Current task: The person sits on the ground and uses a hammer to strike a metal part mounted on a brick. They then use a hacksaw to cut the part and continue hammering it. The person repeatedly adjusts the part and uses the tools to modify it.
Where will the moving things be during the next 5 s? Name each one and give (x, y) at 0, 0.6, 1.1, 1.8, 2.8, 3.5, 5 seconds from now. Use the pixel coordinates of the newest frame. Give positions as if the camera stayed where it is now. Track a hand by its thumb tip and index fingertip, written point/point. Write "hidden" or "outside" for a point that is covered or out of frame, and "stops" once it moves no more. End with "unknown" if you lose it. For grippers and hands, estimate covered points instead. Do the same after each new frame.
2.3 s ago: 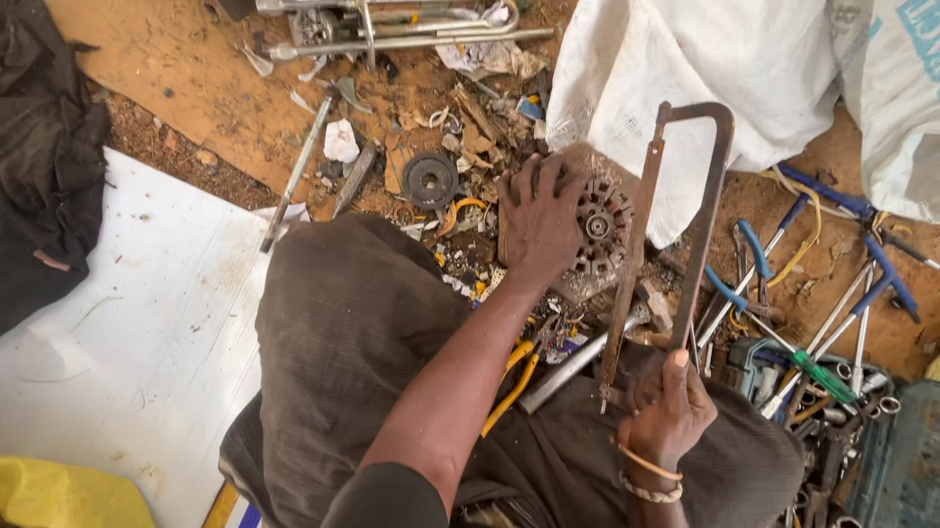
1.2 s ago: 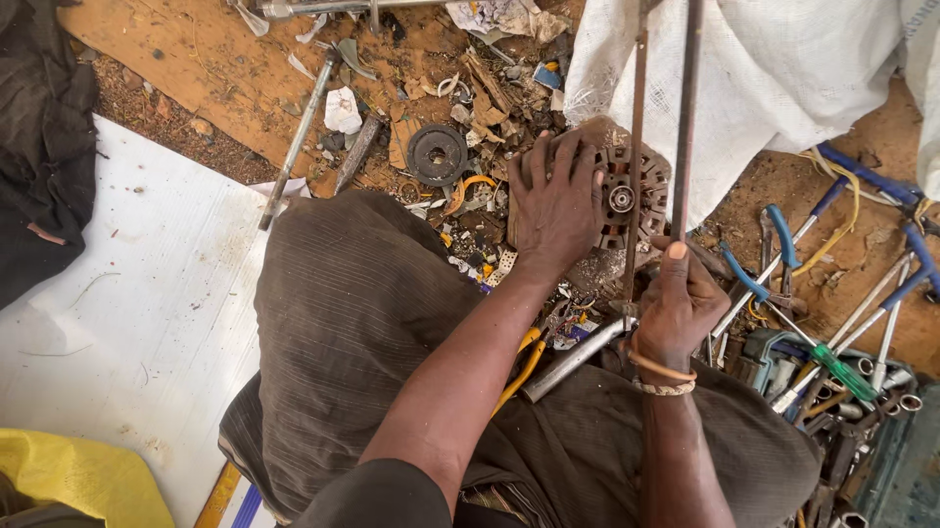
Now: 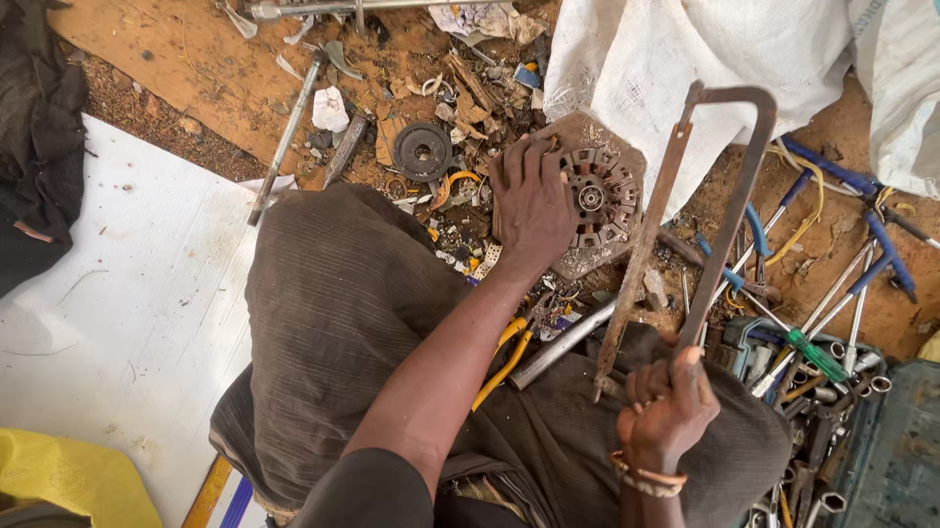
rusty hacksaw: (686, 235) (636, 235) (647, 192) (651, 193) (651, 209) (658, 131) (655, 119)
round slotted motor stator: (590, 198) (597, 186) stops
left hand: (566, 179)/(558, 152) (581, 167)/(571, 136) (581, 164)/(576, 127) (587, 159)/(586, 130) (586, 158)/(582, 127) (591, 172)/(584, 128) (587, 154)/(585, 120)
right hand: (686, 357)/(660, 344) (646, 331)/(624, 318) (665, 306)/(645, 297) (671, 302)/(643, 294) (667, 303)/(639, 296) (671, 248)/(647, 244) (678, 224)/(648, 224)

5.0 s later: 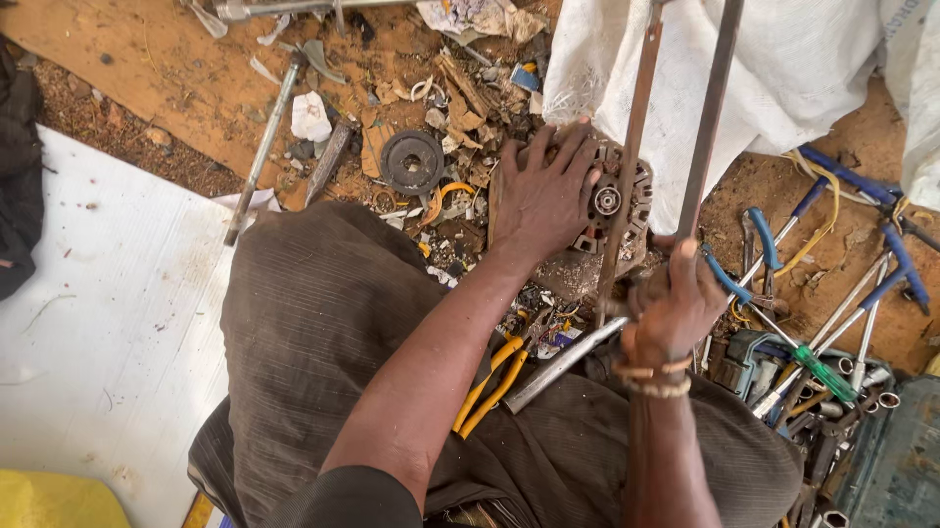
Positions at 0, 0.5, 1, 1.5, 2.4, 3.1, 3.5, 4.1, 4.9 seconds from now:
rusty hacksaw: (668, 139) (679, 119) (688, 174) (643, 280) (664, 190) (665, 191) (658, 149) (661, 248) (630, 262)
left hand: (592, 174)/(590, 135) (592, 190)/(594, 138) (588, 199)/(595, 144) (583, 196)/(570, 158) (585, 187)/(578, 138) (586, 185)/(582, 137) (585, 205)/(577, 144) (584, 186)/(580, 142) (579, 187)/(578, 145)
right hand: (691, 255)/(658, 254) (695, 241)/(660, 242) (701, 267)/(668, 265) (655, 387)/(625, 373) (663, 314)/(638, 304) (676, 314)/(640, 309) (679, 257)/(641, 260) (678, 364)/(641, 362) (639, 376)/(602, 368)

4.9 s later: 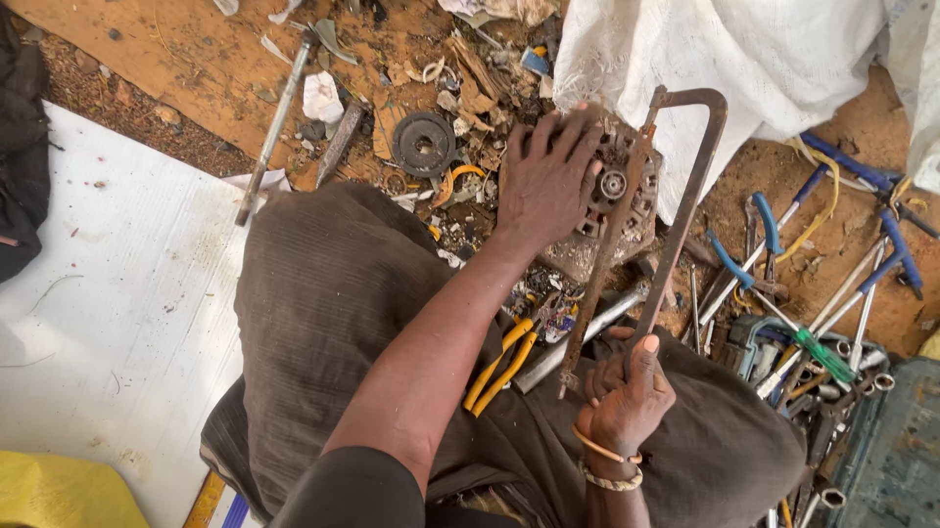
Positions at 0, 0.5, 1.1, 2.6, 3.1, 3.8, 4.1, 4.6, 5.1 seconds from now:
rusty hacksaw: (646, 238) (665, 188) (671, 158) (661, 211) (660, 202) (653, 246) (636, 251) (663, 158) (661, 178)
right hand: (655, 348)/(618, 342) (679, 289)/(635, 286) (679, 275)/(646, 271) (677, 317)/(639, 313) (666, 298)/(634, 297) (668, 358)/(629, 351) (650, 359)/(611, 353) (667, 279)/(634, 274) (681, 276)/(646, 279)

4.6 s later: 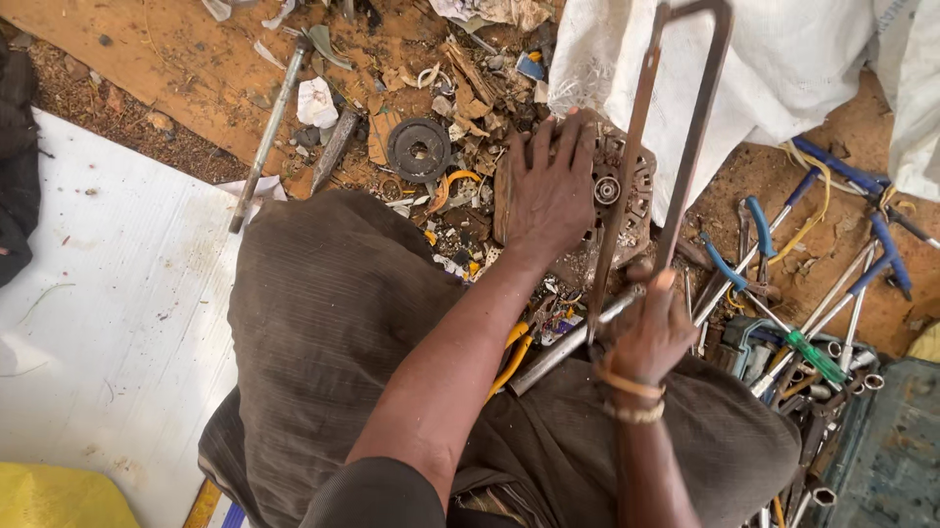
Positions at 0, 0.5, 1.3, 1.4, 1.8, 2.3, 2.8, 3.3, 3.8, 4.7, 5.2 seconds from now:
rusty hacksaw: (658, 164) (656, 186) (719, 138) (732, 205) (639, 266) (635, 264) (645, 230) (653, 195) (659, 126) (636, 252) (652, 198)
left hand: (583, 177)/(586, 122) (582, 179)/(588, 122) (597, 182)/(599, 118) (592, 171)/(591, 121) (582, 172)/(567, 137) (586, 167)/(579, 131) (586, 176)/(585, 130) (595, 180)/(584, 122) (587, 186)/(584, 125) (586, 163)/(582, 134) (586, 177)/(577, 135)
right hand: (662, 284)/(630, 278) (676, 281)/(642, 283) (728, 260)/(683, 254) (725, 336)/(687, 326) (658, 379)/(617, 372) (653, 366)/(617, 360) (664, 320)/(632, 321) (670, 279)/(633, 283) (686, 218)/(655, 220) (661, 363)/(624, 359) (671, 284)/(641, 285)

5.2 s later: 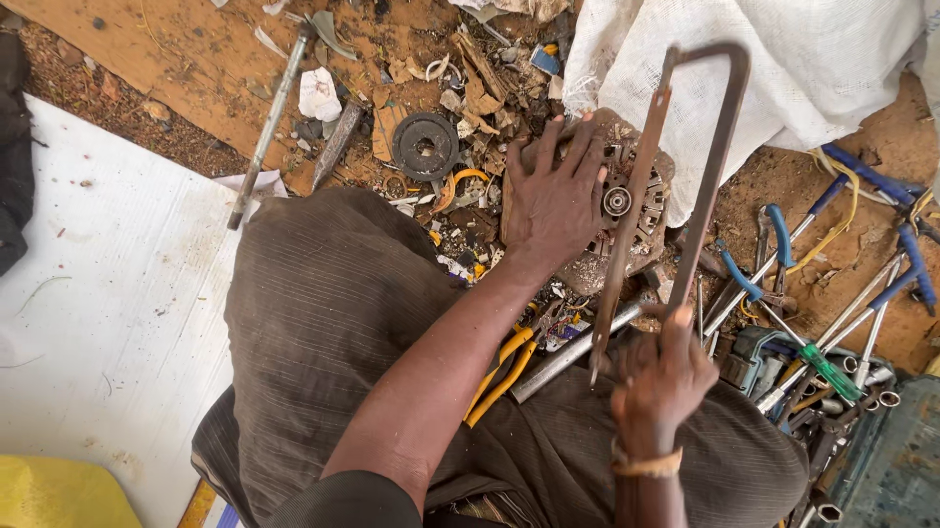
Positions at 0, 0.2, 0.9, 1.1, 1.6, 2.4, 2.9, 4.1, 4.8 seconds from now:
rusty hacksaw: (670, 205) (687, 159) (679, 184) (716, 192) (854, 521) (845, 524) stops
round slotted motor stator: (617, 201) (617, 203) (618, 200) (618, 197) (610, 187) (611, 183) (613, 186) (620, 183) (606, 169)
left hand: (600, 183)/(593, 137) (603, 189)/(597, 136) (613, 194)/(596, 133) (609, 179)/(602, 123) (601, 163)/(594, 126) (617, 157)/(607, 131) (610, 166)/(614, 131) (631, 157)/(620, 123) (627, 153)/(601, 119)
right hand: (687, 303)/(655, 302) (707, 272)/(671, 276) (695, 285)/(659, 283) (747, 317)/(705, 314) outside (850, 443)/(841, 446) (716, 527)/(743, 518) (833, 449)/(901, 453) outside/(790, 521)

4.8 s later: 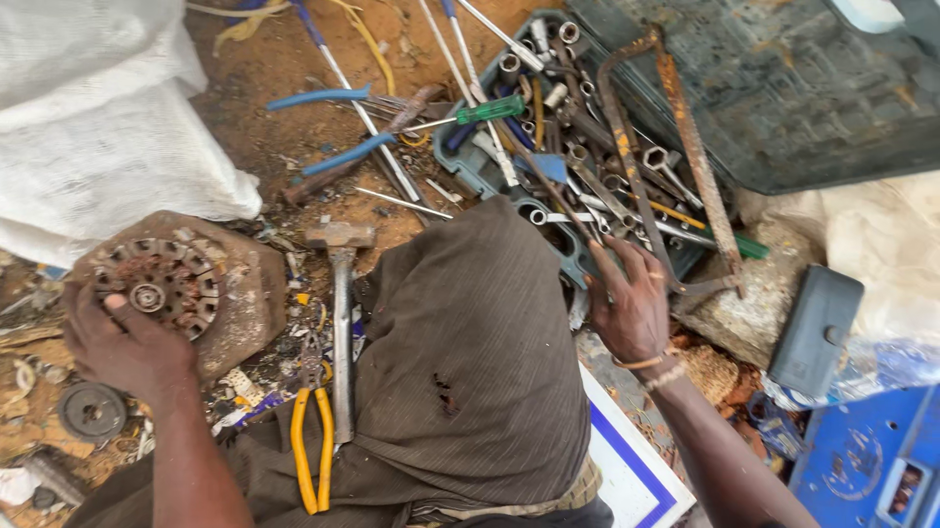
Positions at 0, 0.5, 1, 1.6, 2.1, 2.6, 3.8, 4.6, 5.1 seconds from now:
yellow saw blade: (674, 214) (674, 214) (522, 250) (258, 313) (212, 327) (203, 323) (221, 307) (233, 307) (179, 301)
round slotted motor stator: (150, 293) (158, 297) (168, 296) (170, 298) (165, 301) (155, 306) (155, 307) (167, 299) (165, 295)
left hand: (107, 295)/(94, 284) (118, 297)/(95, 288) (121, 310)/(91, 294) (123, 312)/(98, 295) (125, 313)/(95, 295) (125, 317)/(80, 301) (154, 320)/(88, 302) (229, 320)/(109, 286) (227, 305)/(98, 284)
right hand: (607, 275)/(608, 239) (725, 250)/(723, 234) unknown

